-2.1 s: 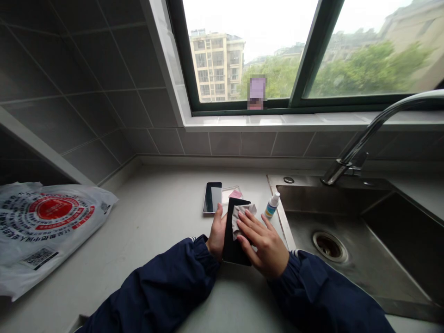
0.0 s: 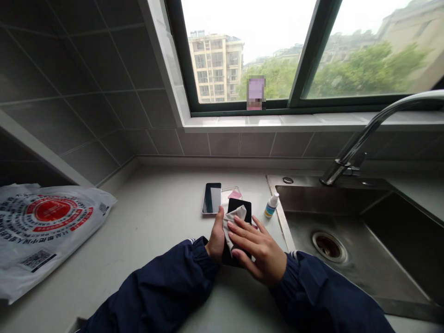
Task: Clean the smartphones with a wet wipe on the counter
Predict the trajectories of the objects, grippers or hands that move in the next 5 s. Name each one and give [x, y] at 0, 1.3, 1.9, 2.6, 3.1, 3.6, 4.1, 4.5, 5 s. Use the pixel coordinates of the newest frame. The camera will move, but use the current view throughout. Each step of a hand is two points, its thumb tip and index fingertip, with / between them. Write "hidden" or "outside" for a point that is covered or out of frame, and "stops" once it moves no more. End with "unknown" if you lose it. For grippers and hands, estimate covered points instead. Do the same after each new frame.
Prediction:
black square-cornered smartphone: [237, 232] [232, 225] [240, 242] [227, 220] [227, 220] [241, 233] [237, 236] [228, 221] [227, 220]
light gray wipe cloth: [234, 225] [230, 232] [240, 215] [232, 230] [231, 233] [234, 224] [241, 218] [233, 229] [229, 233]
left hand: [224, 206]/[250, 216] [214, 202]/[240, 204] [226, 209]/[249, 208] [208, 199]/[237, 200] [209, 201]/[235, 202] [220, 209]/[250, 216] [222, 206]/[247, 206] [213, 199]/[236, 197] [211, 201]/[234, 201]
right hand: [237, 250]/[227, 235] [233, 259]/[224, 243] [241, 240]/[235, 217] [237, 248]/[231, 242] [236, 252]/[227, 243] [236, 250]/[227, 228] [241, 237]/[234, 220] [236, 248]/[229, 236] [236, 253]/[225, 246]

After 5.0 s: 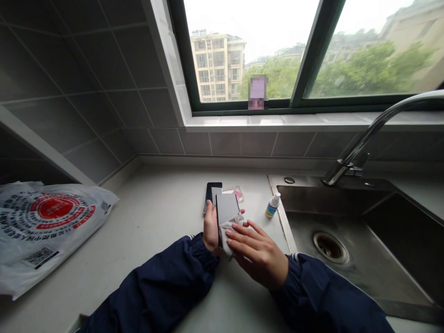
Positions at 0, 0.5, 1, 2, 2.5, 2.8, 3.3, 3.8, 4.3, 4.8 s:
black square-cornered smartphone: [228, 219] [243, 244] [239, 239] [219, 213] [222, 213] [228, 206] [235, 199] [234, 199] [227, 196] [227, 196]
white-edged rounded smartphone: [212, 195] [212, 195] [212, 195] [212, 195] [212, 195] [212, 195] [212, 195] [214, 197] [209, 199] [203, 197]
light gray wipe cloth: [230, 233] [239, 221] [245, 212] [251, 246] [235, 277] stops
left hand: [212, 200]/[235, 201] [225, 209]/[250, 210] [223, 207]/[246, 200] [202, 193]/[227, 192] [214, 192]/[235, 192] [214, 191]/[217, 186] [212, 195]/[208, 186] [212, 196]/[204, 186] [214, 201]/[199, 186] [207, 196]/[198, 187]
right hand: [237, 252]/[226, 245] [240, 243]/[232, 223] [250, 228]/[245, 209] [247, 236]/[251, 241] [242, 225]/[245, 236] [247, 216]/[249, 225] [243, 207]/[247, 217] [239, 210]/[241, 211] [239, 214]/[245, 207] [241, 215]/[245, 206]

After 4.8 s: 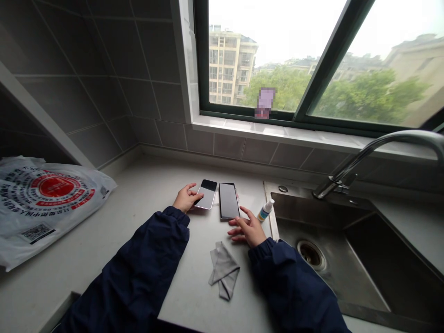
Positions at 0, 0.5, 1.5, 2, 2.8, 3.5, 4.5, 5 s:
white-edged rounded smartphone: [205, 194] [210, 191] [215, 212] [218, 222] [224, 220] [237, 223] [236, 213] [238, 214]
light gray wipe cloth: [224, 269] [224, 269] [237, 243] [240, 235] [231, 219] [241, 211] [217, 228] [223, 223]
left hand: [205, 193]/[196, 184] [208, 196]/[211, 188] [210, 198]/[227, 198] [218, 204]/[234, 203] [222, 208]/[239, 210] [229, 213]/[242, 210] [203, 201]/[227, 203] [209, 204]/[239, 212]
right hand: [236, 215]/[240, 207] [214, 276]/[212, 245] [240, 223]/[241, 222] [236, 201]/[236, 198] [224, 242]/[226, 214] [229, 231]/[236, 207] [207, 268]/[205, 237] [217, 252]/[215, 224]

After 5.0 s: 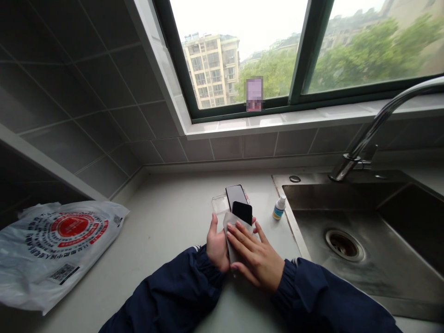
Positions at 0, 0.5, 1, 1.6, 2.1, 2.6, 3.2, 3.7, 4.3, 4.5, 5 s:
white-edged rounded smartphone: [239, 228] [241, 241] [240, 235] [236, 230] [231, 224] [240, 237] [239, 236] [240, 237] [242, 241] [235, 231] [238, 232]
light gray wipe cloth: [235, 231] [249, 224] [248, 221] [241, 225] [231, 235] [243, 222] [239, 226] [240, 227] [246, 225] [236, 230] [239, 227]
left hand: [217, 213]/[250, 215] [233, 221]/[247, 211] [228, 218]/[239, 207] [223, 215]/[236, 206] [213, 212]/[232, 204] [227, 220]/[242, 209] [224, 219]/[239, 213] [227, 222]/[238, 216] [230, 225]/[239, 216] [222, 218]/[236, 212] [222, 216]/[237, 207]
right hand: [235, 263]/[227, 234] [243, 241]/[245, 214] [245, 241]/[243, 215] [242, 249]/[235, 226] [238, 266]/[227, 251] [242, 247]/[239, 219] [242, 251]/[233, 230] [241, 251]/[233, 228] [244, 243]/[239, 219] [240, 256]/[229, 234] [241, 251]/[232, 229]

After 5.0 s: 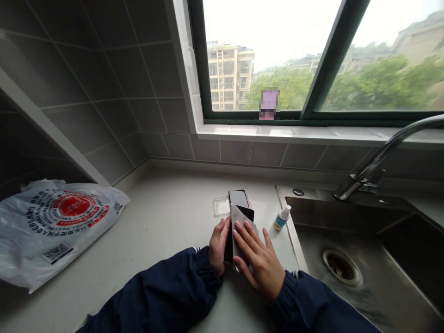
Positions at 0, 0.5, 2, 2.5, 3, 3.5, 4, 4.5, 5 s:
light gray wipe cloth: [241, 231] [241, 229] [242, 229] [242, 230] [242, 229] [241, 237] [245, 233] [235, 243] [245, 232]
left hand: [225, 217]/[240, 211] [227, 217]/[241, 213] [228, 216]/[242, 212] [228, 216]/[242, 213] [229, 216]/[245, 214] [228, 215]/[248, 218] [229, 215]/[249, 217] [221, 211]/[246, 215] [222, 212]/[246, 212]
right hand: [240, 256]/[233, 232] [240, 254]/[236, 229] [241, 254]/[235, 228] [242, 255]/[236, 228] [242, 254]/[236, 229] [239, 258]/[231, 235] [240, 256]/[235, 230] [232, 276]/[223, 256] [243, 252]/[236, 234]

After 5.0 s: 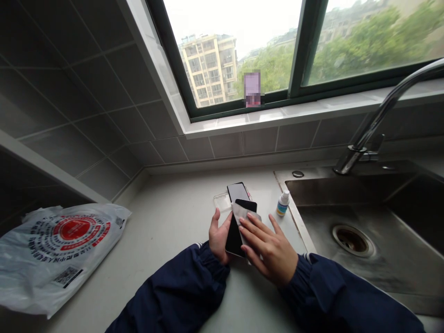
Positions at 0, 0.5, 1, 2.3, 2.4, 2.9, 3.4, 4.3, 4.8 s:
white-edged rounded smartphone: [241, 228] [246, 238] [245, 240] [242, 229] [242, 228] [241, 224] [244, 224] [247, 241] [243, 235]
light gray wipe cloth: [246, 225] [254, 224] [252, 224] [238, 237] [237, 237] [236, 237] [238, 233] [253, 222] [252, 221]
left hand: [220, 209]/[245, 204] [232, 216]/[253, 210] [233, 216]/[253, 211] [220, 208]/[246, 207] [219, 208]/[247, 208] [215, 209]/[244, 205] [217, 209]/[250, 210] [232, 215]/[253, 210] [226, 213]/[247, 206]
right hand: [247, 245]/[238, 228] [252, 234]/[252, 207] [249, 239]/[246, 212] [239, 270]/[226, 249] [239, 272]/[225, 252] [240, 273]/[224, 252] [240, 262]/[227, 239] [250, 236]/[245, 211] [251, 234]/[249, 209]

